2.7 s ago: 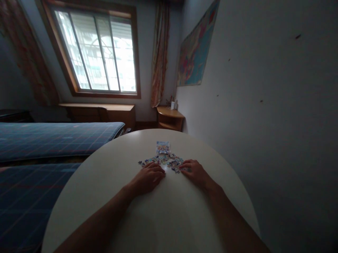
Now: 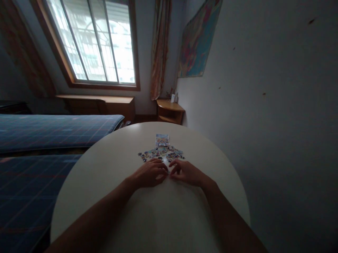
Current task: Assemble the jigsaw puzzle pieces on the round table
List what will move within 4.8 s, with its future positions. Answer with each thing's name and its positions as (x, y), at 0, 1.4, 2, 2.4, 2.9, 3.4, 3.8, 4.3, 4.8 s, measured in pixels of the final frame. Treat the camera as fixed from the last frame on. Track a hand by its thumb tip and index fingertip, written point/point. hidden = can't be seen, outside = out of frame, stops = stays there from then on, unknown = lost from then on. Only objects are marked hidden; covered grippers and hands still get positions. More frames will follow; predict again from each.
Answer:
light blue puzzle piece: hidden hidden hidden hidden hidden hidden hidden (153, 152) (163, 158)
left hand: (165, 177)/(168, 178) (160, 168)/(165, 171) (146, 156)/(149, 153) (148, 157)/(151, 152) (148, 156)/(151, 155) (149, 157)/(151, 154) (149, 156)/(152, 153) (152, 154)/(154, 153) (162, 161)/(163, 159)
right hand: (172, 177)/(169, 168) (183, 156)/(181, 152) (187, 155)/(186, 155) (190, 154)/(189, 154) (164, 174)/(160, 166) (166, 173)/(163, 167) (166, 173)/(163, 167) (165, 172)/(161, 167) (164, 162)/(166, 162)

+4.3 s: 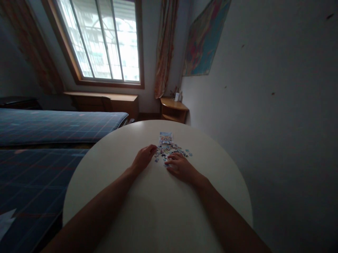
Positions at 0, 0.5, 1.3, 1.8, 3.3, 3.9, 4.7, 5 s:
light blue puzzle piece: (157, 149) (167, 155) (167, 158) (162, 165) stops
left hand: (156, 151)/(157, 150) (166, 158)/(166, 156) (166, 158)/(165, 157) (159, 164)/(161, 164) (163, 166)/(163, 168) (162, 167)/(163, 169) (163, 169)/(164, 170) (164, 165)/(168, 164)
right hand: (168, 169)/(165, 164) (167, 159)/(169, 159) (168, 160)/(169, 157) (169, 167)/(168, 167) (168, 168)/(166, 168) (169, 166)/(165, 167) (170, 165)/(165, 166) (169, 162)/(166, 156)

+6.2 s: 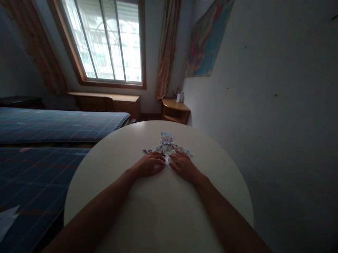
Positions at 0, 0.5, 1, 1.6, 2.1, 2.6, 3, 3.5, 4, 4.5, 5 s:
light blue puzzle piece: hidden (175, 162) (171, 165) (170, 166) stops
blue puzzle piece: hidden hidden hidden hidden hidden hidden hidden hidden (150, 152) (151, 152) (160, 152)
left hand: (163, 167)/(166, 168) (163, 168)/(165, 169) (164, 166)/(166, 167) (164, 166)/(166, 166) (165, 166)/(167, 166) (166, 165)/(167, 165) (158, 155)/(159, 147) (151, 152)/(154, 149) (152, 154)/(150, 153) (151, 154)/(152, 153) (161, 152)/(160, 153)
right hand: (170, 163)/(168, 156) (173, 165)/(169, 165) (172, 168)/(170, 166) (171, 168)/(171, 165) (170, 168)/(169, 166) (171, 168)/(169, 166) (172, 169)/(169, 165) (172, 169)/(169, 166) (171, 169)/(169, 165) (172, 169)/(169, 166) (171, 164)/(169, 159)

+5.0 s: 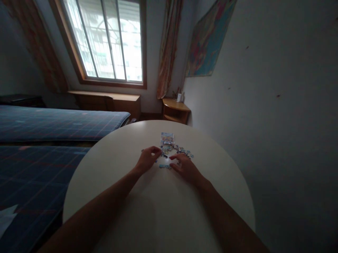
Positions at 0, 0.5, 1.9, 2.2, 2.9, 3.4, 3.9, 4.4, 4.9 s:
blue puzzle piece: (161, 152) (170, 158) (169, 169) stops
left hand: (161, 152)/(161, 153) (168, 159)/(170, 156) (165, 171)/(167, 169) (166, 172)/(167, 169) (167, 171)/(169, 170) stops
right hand: (171, 165)/(169, 159) (173, 160)/(172, 159) (172, 170)/(169, 170) (173, 170)/(170, 171) (173, 170)/(172, 171) (175, 161)/(170, 158) (171, 151)/(166, 146) (176, 161)/(172, 155) (184, 160)/(179, 155)

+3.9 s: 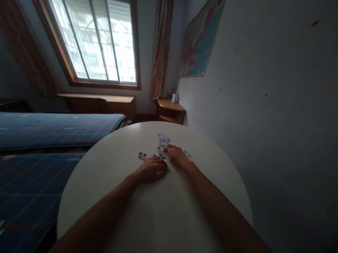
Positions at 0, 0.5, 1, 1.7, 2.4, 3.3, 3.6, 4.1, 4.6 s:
light blue puzzle piece: hidden (175, 160) (175, 162) (172, 167) stops
right hand: (168, 152)/(163, 147) (174, 162)/(170, 156) (181, 160)/(177, 156) (174, 167)/(174, 166) (173, 168)/(172, 168) (178, 165)/(176, 163) (182, 167)/(181, 165) (180, 160)/(178, 154) (179, 162)/(174, 157)

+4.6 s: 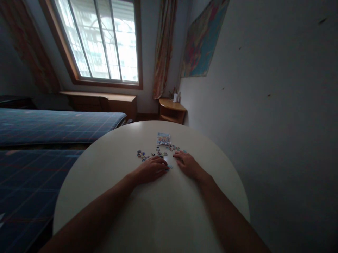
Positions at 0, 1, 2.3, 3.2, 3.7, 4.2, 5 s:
right hand: (178, 161)/(173, 156) (173, 160)/(167, 149) (177, 167)/(174, 168) (174, 168)/(176, 167) (174, 168)/(173, 167) (176, 167)/(175, 168) (184, 156)/(184, 152)

